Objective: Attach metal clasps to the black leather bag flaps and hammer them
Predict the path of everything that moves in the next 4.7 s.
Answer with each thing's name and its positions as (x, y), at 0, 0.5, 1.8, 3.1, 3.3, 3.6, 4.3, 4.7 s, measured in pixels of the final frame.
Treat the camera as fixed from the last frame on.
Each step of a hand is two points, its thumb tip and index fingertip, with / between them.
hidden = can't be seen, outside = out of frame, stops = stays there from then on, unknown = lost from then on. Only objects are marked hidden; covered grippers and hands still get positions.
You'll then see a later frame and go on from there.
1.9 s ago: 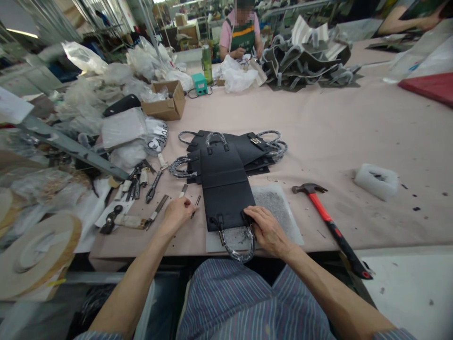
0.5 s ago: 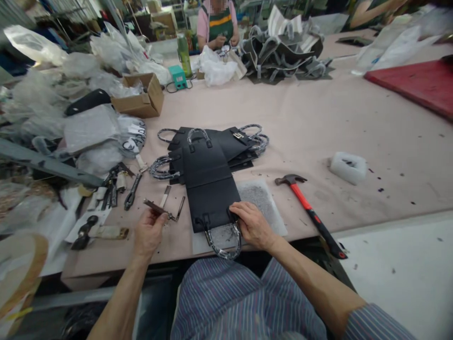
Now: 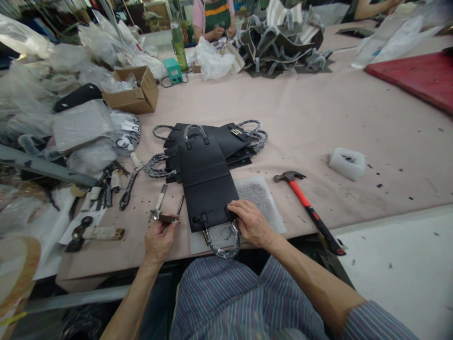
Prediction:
red and black claw hammer: (306, 204) (306, 204) (306, 204) (306, 203) (307, 217) (305, 197) (281, 203) (303, 202)
flat steel punch tool: (167, 218) (195, 212) (199, 221) (206, 209) (208, 209) (208, 207) (211, 204) (209, 209)
left hand: (176, 221)/(173, 216) (206, 215)/(205, 210) (208, 219)/(208, 216) (212, 214)/(214, 211) stops
right hand: (239, 218)/(226, 210) (239, 218)/(226, 210) (239, 217)/(227, 210) (301, 208)/(304, 206) (298, 209)/(300, 217) (285, 203)/(282, 213) (274, 208)/(282, 216) (283, 201)/(281, 193)

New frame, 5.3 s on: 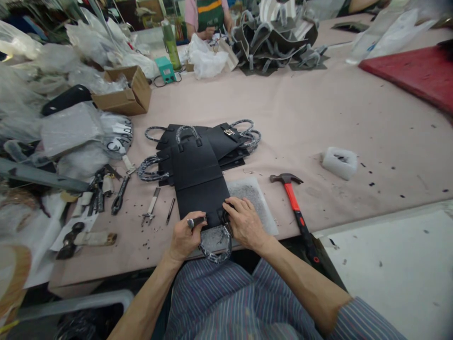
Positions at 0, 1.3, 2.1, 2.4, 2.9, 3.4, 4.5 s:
red and black claw hammer: (297, 211) (297, 211) (297, 211) (297, 211) (297, 211) (297, 221) (271, 211)
flat steel punch tool: (196, 222) (190, 215) (195, 216) (205, 213) (200, 215) (202, 212) (204, 210)
right hand: (231, 218)/(221, 207) (230, 218)/(221, 206) (230, 218)/(222, 206) (230, 218)/(222, 206) (276, 206)/(275, 195) (283, 204)/(287, 209) (268, 215)/(277, 227)

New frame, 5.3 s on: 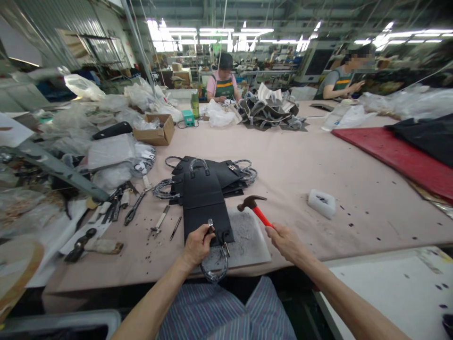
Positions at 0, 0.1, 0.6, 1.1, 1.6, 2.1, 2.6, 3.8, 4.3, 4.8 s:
red and black claw hammer: (268, 225) (277, 227) (282, 236) (282, 236) (282, 236) (282, 236) (282, 236) (282, 236) (283, 244) (243, 218)
flat steel punch tool: (211, 226) (212, 225) (201, 217) (162, 220) (161, 228) (159, 236) stops
thin metal rod punch: (176, 228) (176, 228) (176, 228) (176, 228) (179, 221) (193, 219) (204, 226) (207, 231) stops
left hand: (212, 233)/(215, 231) (213, 233)/(215, 231) (207, 220)/(207, 221) (165, 230)/(161, 236) (182, 226)/(177, 228) (197, 219)/(195, 222) (204, 228)/(206, 229) (209, 233)/(211, 232) stops
right hand: (269, 227)/(272, 239) (277, 227)/(278, 237) (223, 239)/(220, 225) (224, 239)/(220, 226) (224, 239)/(220, 226) (224, 239)/(220, 226) (224, 239)/(220, 226) (243, 232)/(239, 222) (271, 232)/(274, 236) (244, 223)/(250, 231)

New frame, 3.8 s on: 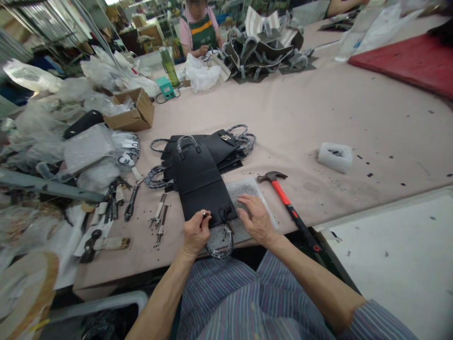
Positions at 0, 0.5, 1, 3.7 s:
red and black claw hammer: (287, 203) (288, 214) (232, 202) (282, 213)
left hand: (207, 217)/(210, 215) (207, 215)/(210, 214) (208, 215)/(211, 214) (201, 208)/(204, 210)
right hand: (242, 209)/(238, 199) (274, 203)/(277, 207) (234, 208)/(243, 215) (218, 225)/(208, 217)

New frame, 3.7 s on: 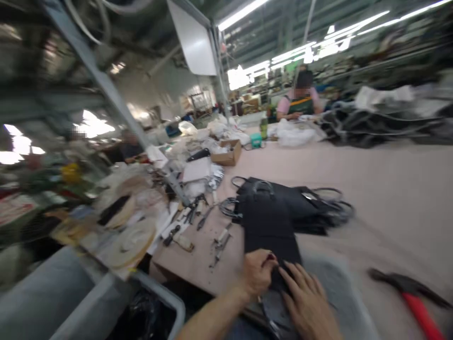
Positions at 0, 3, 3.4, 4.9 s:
thin metal rod punch: (273, 260) (235, 245) stops
right hand: (285, 291)/(275, 273) (290, 299)/(280, 276) (310, 294)/(304, 274) (308, 296)/(307, 274)

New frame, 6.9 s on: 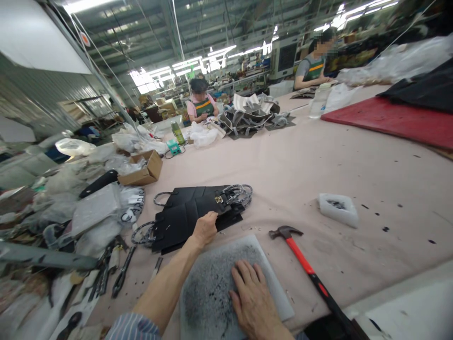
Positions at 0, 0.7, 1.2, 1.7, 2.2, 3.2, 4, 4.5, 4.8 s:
black leather bag panel with metal clasp: (188, 220) (192, 261) (200, 248) (199, 247) (202, 246) (199, 245) (202, 242) stops
pronged punch with white tape: (157, 265) (157, 265) (157, 265) (157, 265) (157, 265) hidden (167, 309) stops
left hand: (212, 220)/(218, 218) (182, 311)/(184, 296) (179, 288)/(184, 269) (173, 294)/(173, 294) (134, 294)/(136, 296) unknown
right hand: (238, 290)/(230, 271) (255, 324)/(257, 323) outside outside outside (232, 337)/(225, 313) (221, 300)/(217, 277) stops

